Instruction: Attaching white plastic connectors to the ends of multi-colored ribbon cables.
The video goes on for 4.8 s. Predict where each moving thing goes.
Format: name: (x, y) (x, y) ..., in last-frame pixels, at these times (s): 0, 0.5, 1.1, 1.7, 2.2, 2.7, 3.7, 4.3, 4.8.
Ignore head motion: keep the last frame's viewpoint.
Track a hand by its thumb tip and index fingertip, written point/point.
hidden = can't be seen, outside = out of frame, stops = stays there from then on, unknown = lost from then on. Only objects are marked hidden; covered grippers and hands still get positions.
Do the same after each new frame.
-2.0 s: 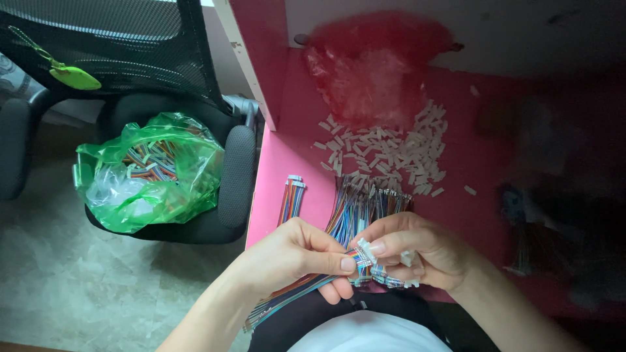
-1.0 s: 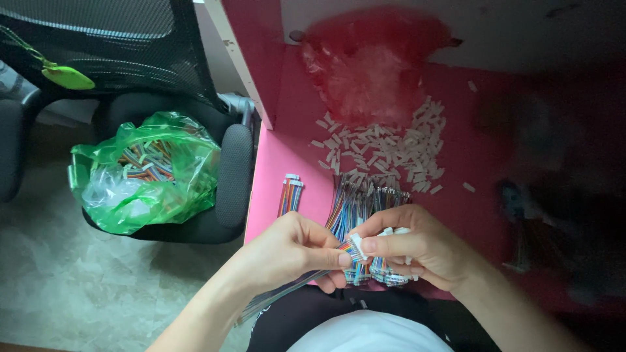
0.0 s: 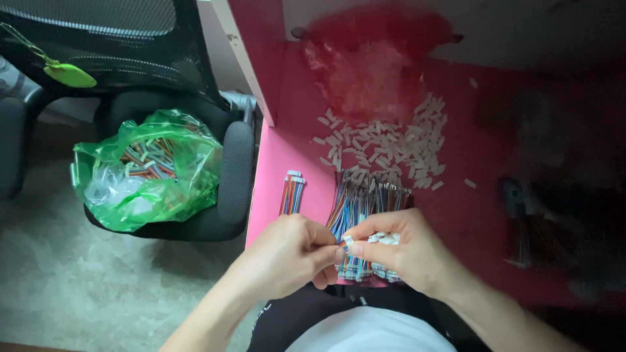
multi-colored ribbon cable: (311, 269) (297, 226) (300, 204) stops
multi-colored ribbon cable: hidden hidden (347, 229) (338, 198) (319, 189) (345, 184) (332, 264) (323, 260) (340, 271)
handful of white plastic connectors: (384, 239) (403, 232) (400, 253) (397, 281) (383, 246) (388, 241) (402, 232) (394, 231) (371, 218)
left hand: (343, 254)/(337, 269) (306, 200)/(307, 204) (327, 253)/(327, 260) (344, 230)/(340, 233) (339, 216)/(349, 213) (346, 226)/(357, 211) (354, 220)/(362, 221) (347, 217)/(356, 223) (368, 244)/(379, 246)
right hand: (353, 250)/(347, 246) (379, 204)/(371, 205) (355, 239)/(354, 263) (365, 240)/(368, 267) (349, 249)/(353, 264) (352, 245)/(357, 261) (372, 194)/(356, 213) (374, 190)/(349, 205) (370, 199)/(348, 196)

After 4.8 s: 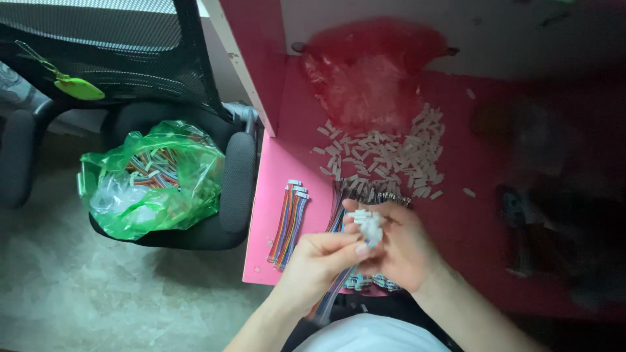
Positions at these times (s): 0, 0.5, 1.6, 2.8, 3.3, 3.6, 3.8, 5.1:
multi-colored ribbon cable: (338, 278) (313, 276) (294, 280) (305, 273) (308, 264) (295, 244) (296, 224) (297, 206)
handful of white plastic connectors: (369, 225) (378, 241) (389, 241) (376, 247) (372, 237) (391, 241) (396, 219) (381, 247)
left hand: (365, 250)/(377, 252) (343, 237)/(357, 244) (337, 259)/(339, 271) (338, 255)/(335, 275) (343, 252)/(336, 266) (309, 216)/(313, 222) (299, 211)/(291, 199) (344, 243)/(359, 244)
right hand: (368, 206)/(346, 203) (360, 225)/(348, 220) (363, 250)/(348, 245) (349, 253)/(344, 247) (347, 246)/(342, 241) (363, 211)/(358, 213) (386, 195)/(374, 203) (348, 255)/(358, 270)

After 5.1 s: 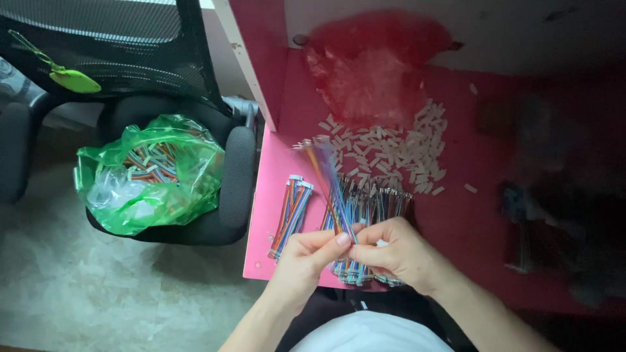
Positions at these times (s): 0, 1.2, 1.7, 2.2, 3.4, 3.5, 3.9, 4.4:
multi-colored ribbon cable: (335, 200) (331, 247) (345, 274) (337, 275) (320, 277) (319, 278) (317, 280) (306, 283)
handful of white plastic connectors: (382, 243) (397, 254) (410, 234) (409, 240) (394, 245) (394, 247) (402, 257) (402, 260)
left hand: (346, 239)/(360, 240) (323, 196)/(338, 193) (363, 230)/(374, 234) (357, 227)/(367, 232) (352, 239)/(365, 245) (352, 240)/(364, 247) (352, 243)/(364, 248) (352, 255)/(356, 266)
right hand: (349, 251)/(359, 267) (365, 262)/(363, 271) (376, 197)/(352, 215) (379, 205)/(353, 214) (374, 218)/(348, 206) (371, 220)/(353, 215) (376, 233)/(354, 227) (381, 240)/(368, 240)

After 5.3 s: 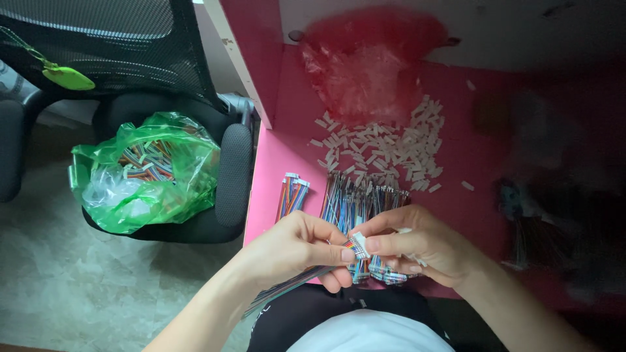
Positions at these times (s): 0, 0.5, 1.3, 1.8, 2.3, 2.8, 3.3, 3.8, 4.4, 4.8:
multi-colored ribbon cable: (301, 279) (302, 276) (299, 282) (304, 271) (310, 256) (306, 214) (309, 208) stops
multi-colored ribbon cable: hidden hidden hidden hidden hidden hidden (338, 214) (327, 219) (310, 229) (325, 273)
handful of white plastic connectors: (409, 244) (395, 233) (388, 239) (382, 242) (381, 228) (402, 226) (363, 264) (371, 282) (375, 275) (378, 266)
left hand: (349, 254)/(351, 262) (347, 256)/(347, 265) (350, 252)/(346, 264) (339, 253)/(333, 269) (338, 237)/(337, 250) (324, 250)/(308, 230) (329, 230)/(328, 253) (334, 250)/(352, 249) (287, 180)/(303, 178) (350, 235)/(356, 240)
right hand: (371, 242)/(357, 242) (364, 249)/(354, 245) (356, 247)/(350, 243) (351, 251)/(347, 247) (353, 233)/(346, 229) (386, 198)/(376, 209) (340, 237)/(337, 253) (345, 250)/(342, 259) (337, 282)/(342, 297) (356, 203)/(347, 226)

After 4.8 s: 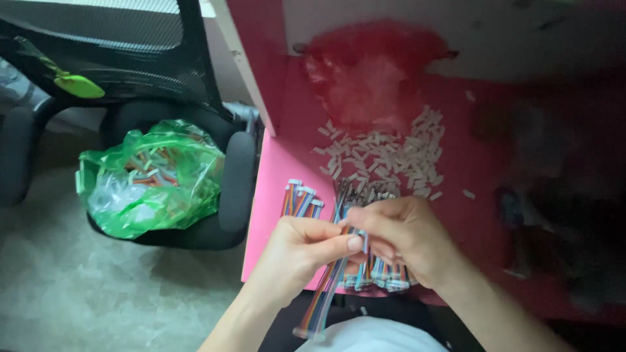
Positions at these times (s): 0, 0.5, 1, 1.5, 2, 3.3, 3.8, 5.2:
multi-colored ribbon cable: (328, 279) (326, 277) (319, 269) (311, 285) (316, 286) (299, 289) (297, 288) (295, 293)
handful of white plastic connectors: (381, 272) (385, 261) (390, 249) (378, 237) (386, 253) (400, 263) (399, 263) (386, 243)
left hand: (353, 241)/(359, 246) (352, 235)/(361, 241) (343, 228)/(351, 234) (340, 247)/(348, 252) (345, 252)/(354, 259) (341, 269)/(342, 279) (341, 269)/(342, 281) (346, 265)/(342, 272)
right hand: (360, 209)/(351, 232) (360, 205)/(356, 235) (364, 207)/(345, 217) (373, 216)/(355, 217) (365, 228)/(350, 222) (369, 252)/(348, 249) (369, 255)/(349, 253) (351, 251)/(343, 249)

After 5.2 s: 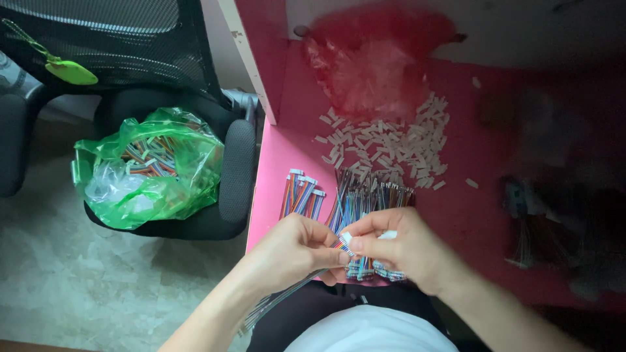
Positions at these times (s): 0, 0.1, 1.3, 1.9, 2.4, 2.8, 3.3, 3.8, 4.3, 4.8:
multi-colored ribbon cable: (295, 286) (296, 283) (310, 250) (296, 212) stops
multi-colored ribbon cable: hidden hidden hidden hidden (363, 222) (368, 201) (356, 181) (339, 212) (340, 270) (339, 266)
handful of white plastic connectors: (387, 236) (386, 238) (380, 228) (404, 227) (408, 270) (418, 270) (401, 244) (392, 258) (398, 245) (405, 230)
left hand: (347, 258)/(344, 265) (343, 254)/(341, 263) (341, 239)/(328, 253) (370, 270)/(344, 255) (355, 250)/(347, 262) (376, 222)/(392, 220) (372, 229)/(380, 228) (336, 189)/(350, 191) (366, 219)/(371, 227) (361, 218)/(371, 224)
right hand: (352, 244)/(344, 242) (349, 245)/(341, 242) (349, 229)/(342, 230) (390, 194)/(377, 213) (374, 250)/(376, 266) (395, 239)/(390, 258) (374, 241)/(369, 254) (361, 266)/(359, 277) (374, 196)/(356, 210) (376, 189)/(355, 207)

